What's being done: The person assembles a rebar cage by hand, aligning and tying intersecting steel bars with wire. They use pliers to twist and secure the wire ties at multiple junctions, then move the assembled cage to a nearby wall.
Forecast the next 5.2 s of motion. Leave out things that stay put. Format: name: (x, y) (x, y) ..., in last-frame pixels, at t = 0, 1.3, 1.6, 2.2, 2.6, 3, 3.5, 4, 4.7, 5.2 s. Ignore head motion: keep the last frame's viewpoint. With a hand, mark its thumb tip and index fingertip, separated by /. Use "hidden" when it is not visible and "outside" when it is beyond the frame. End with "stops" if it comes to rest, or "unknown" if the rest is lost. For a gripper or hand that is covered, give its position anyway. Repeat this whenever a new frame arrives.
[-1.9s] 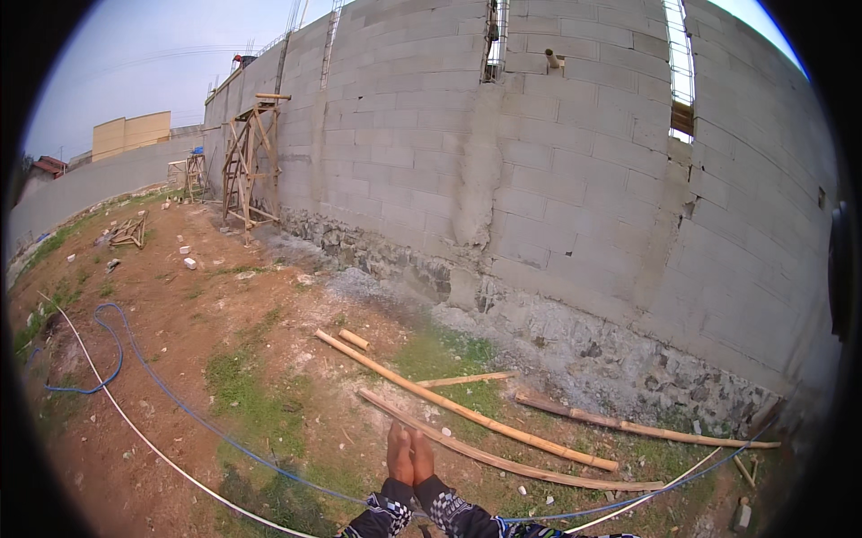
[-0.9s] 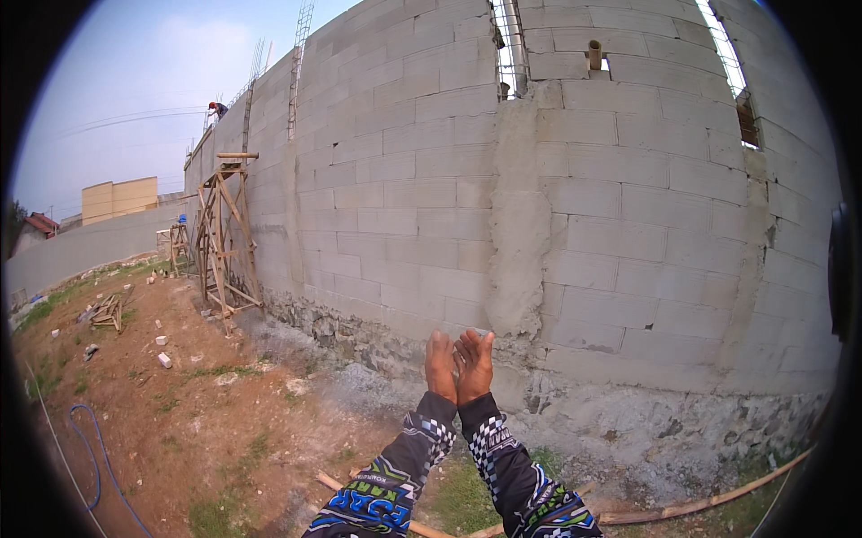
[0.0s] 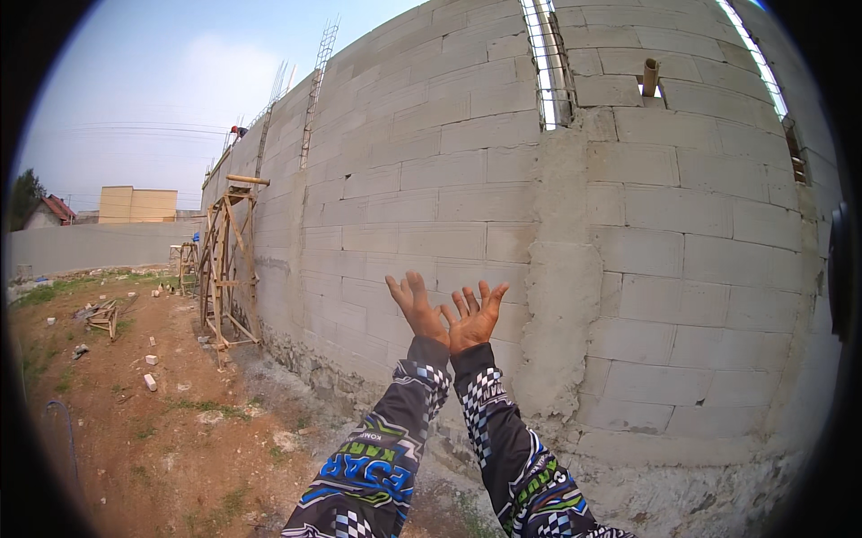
bunch of small plastic snack packets: hidden (393, 364) (424, 444) (424, 476) (434, 390) (427, 484) (417, 463) (396, 480) (394, 481) (326, 480)
left hand: (410, 274)/(392, 279) (378, 349)/(373, 341) (409, 430)/(416, 426) (424, 460)/(428, 454) (415, 379)/(409, 374) (432, 470)/(432, 466) (412, 457)/(414, 452) (411, 480)/(387, 461) (388, 473)/(397, 470) (318, 471)/(304, 461)
right hand: (507, 287)/(479, 284) (457, 348)/(438, 345) (435, 416)/(431, 413) (454, 433)/(453, 432) (472, 374)/(464, 369) (449, 446)/(449, 447) (486, 424)/(473, 420) (438, 461)/(419, 462) (444, 454)/(439, 450) (363, 456)/(355, 448)

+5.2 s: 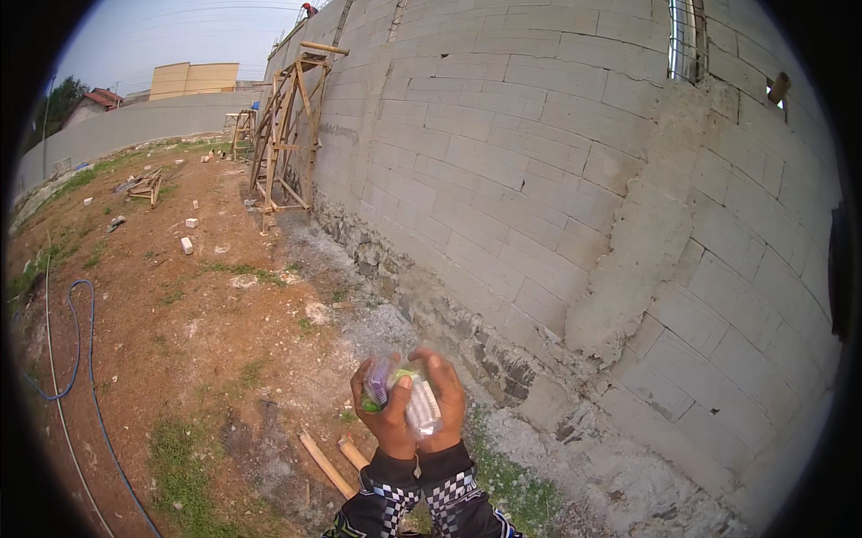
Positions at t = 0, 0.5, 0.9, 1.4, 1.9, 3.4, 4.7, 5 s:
bunch of small plastic snack packets: (397, 390) (364, 427) (438, 403) (425, 320) (375, 423) hidden hidden hidden
clear packet of green rolls: hidden (414, 420) (506, 404) (464, 350) (420, 446) hidden hidden hidden
left hand: (396, 381)/(373, 362) (389, 435)/(382, 421) (437, 396)/(446, 390) (434, 321)/(417, 309) (373, 418)/(375, 414) unknown
right hand: (450, 368)/(436, 355) (401, 410)/(412, 400) (532, 389)/(526, 383) (506, 332)/(496, 317) (412, 421)/(421, 403) unknown

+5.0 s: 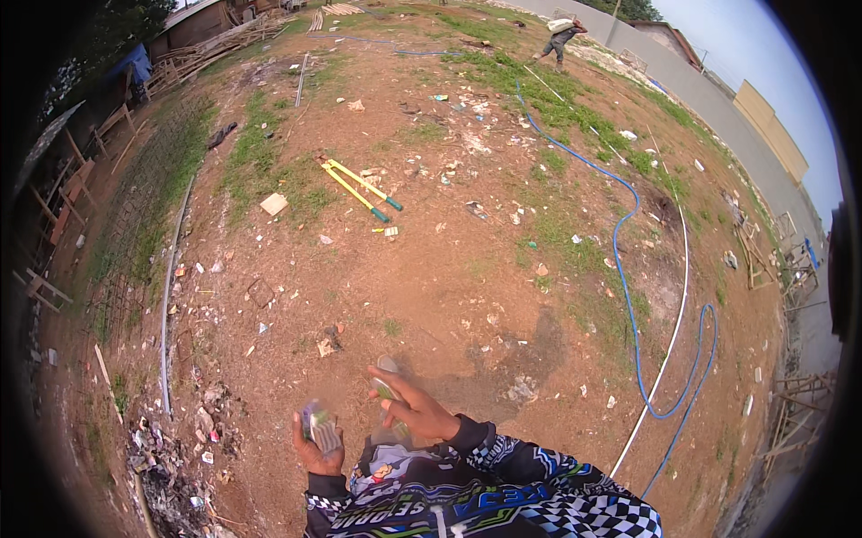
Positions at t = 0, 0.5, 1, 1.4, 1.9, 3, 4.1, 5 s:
bunch of small plastic snack packets: (319, 426) (338, 157) (282, 150) (248, 102) (234, 78) (221, 57) (205, 53) (186, 59)
clear packet of green rolls: (387, 391) (408, 161) (344, 68) (294, 62) (241, 67) (227, 53) hidden hidden
left hand: (293, 413)/(311, 402) (324, 147)/(341, 151) (267, 147)/(275, 147) (238, 100)/(244, 102) (225, 79)/(232, 78) (217, 56)/(223, 58) (202, 53)/(205, 54) (183, 59)/(185, 60)
right hand: (387, 403)/(374, 368) (407, 158)/(404, 161) (343, 67)/(342, 71) (293, 62)/(295, 64) (244, 65)/(244, 68) (227, 53)/(225, 53) (247, 58)/(249, 59) (223, 62)/(225, 63)

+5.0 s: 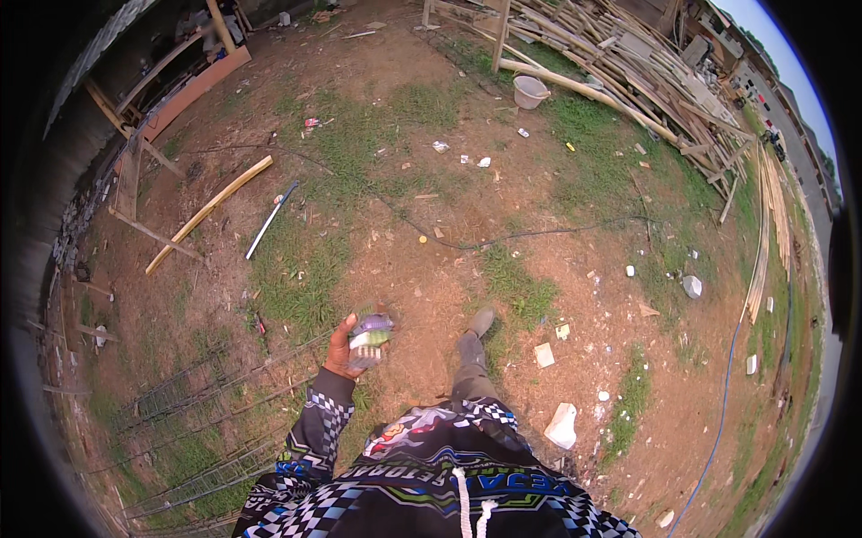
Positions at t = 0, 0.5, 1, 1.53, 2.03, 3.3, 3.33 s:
bunch of small plastic snack packets: (368, 340) (368, 188) (343, 45) (333, 37) (306, 8) outside outside
left hand: (346, 314)/(378, 313) (346, 178)/(365, 177) (336, 39)/(345, 43) (323, 37)/(328, 38) (297, 6)/(304, 9) outside outside
right hand: (513, 467)/(514, 467) (530, 145)/(533, 149) (469, 121)/(469, 123) (402, 20)/(402, 22) (380, 11)/(384, 13) (363, 4)/(367, 7) (361, 5)/(364, 8)

